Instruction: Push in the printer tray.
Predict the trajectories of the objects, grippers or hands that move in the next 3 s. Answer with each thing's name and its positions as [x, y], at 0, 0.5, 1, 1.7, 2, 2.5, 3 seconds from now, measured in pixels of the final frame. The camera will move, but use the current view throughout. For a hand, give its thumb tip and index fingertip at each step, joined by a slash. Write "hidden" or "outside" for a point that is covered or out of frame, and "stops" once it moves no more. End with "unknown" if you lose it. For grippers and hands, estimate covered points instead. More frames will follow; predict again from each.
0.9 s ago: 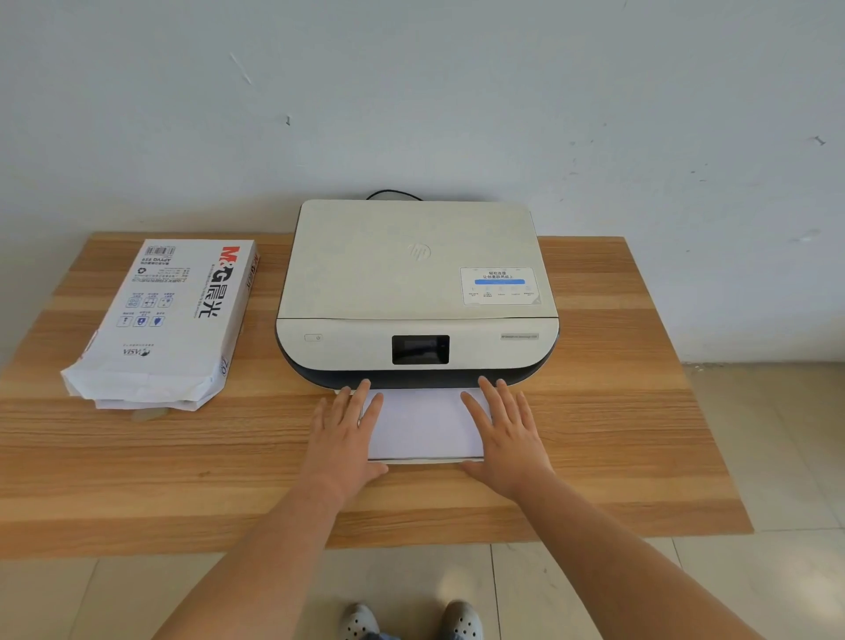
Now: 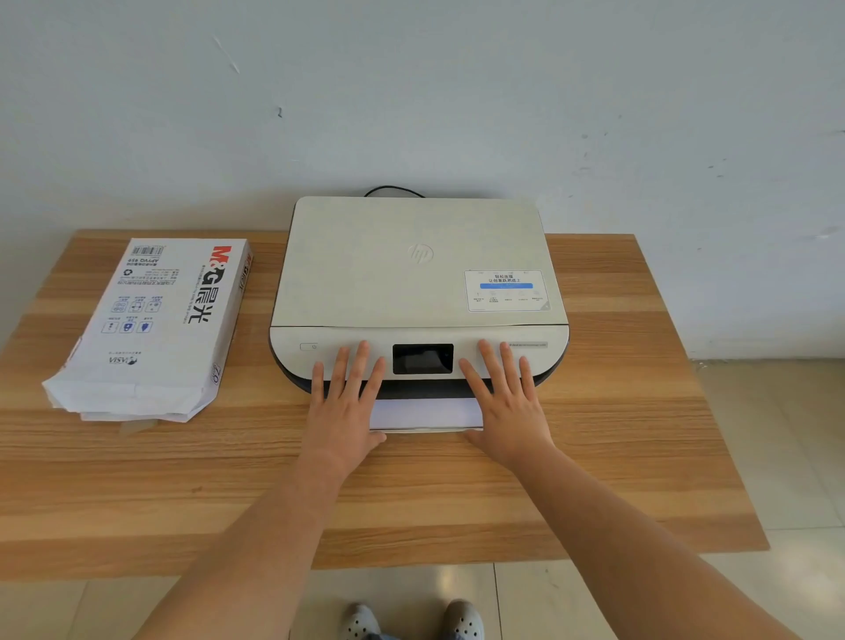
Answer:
left hand: [384, 434]/[375, 355] [380, 424]/[380, 351] [378, 427]/[379, 353] [378, 419]/[380, 355] [381, 409]/[382, 349] stops
right hand: [466, 436]/[469, 359] [463, 428]/[466, 353] [463, 425]/[467, 352] [463, 414]/[466, 351] [465, 412]/[466, 351] [466, 403]/[465, 350] [463, 405]/[464, 351]

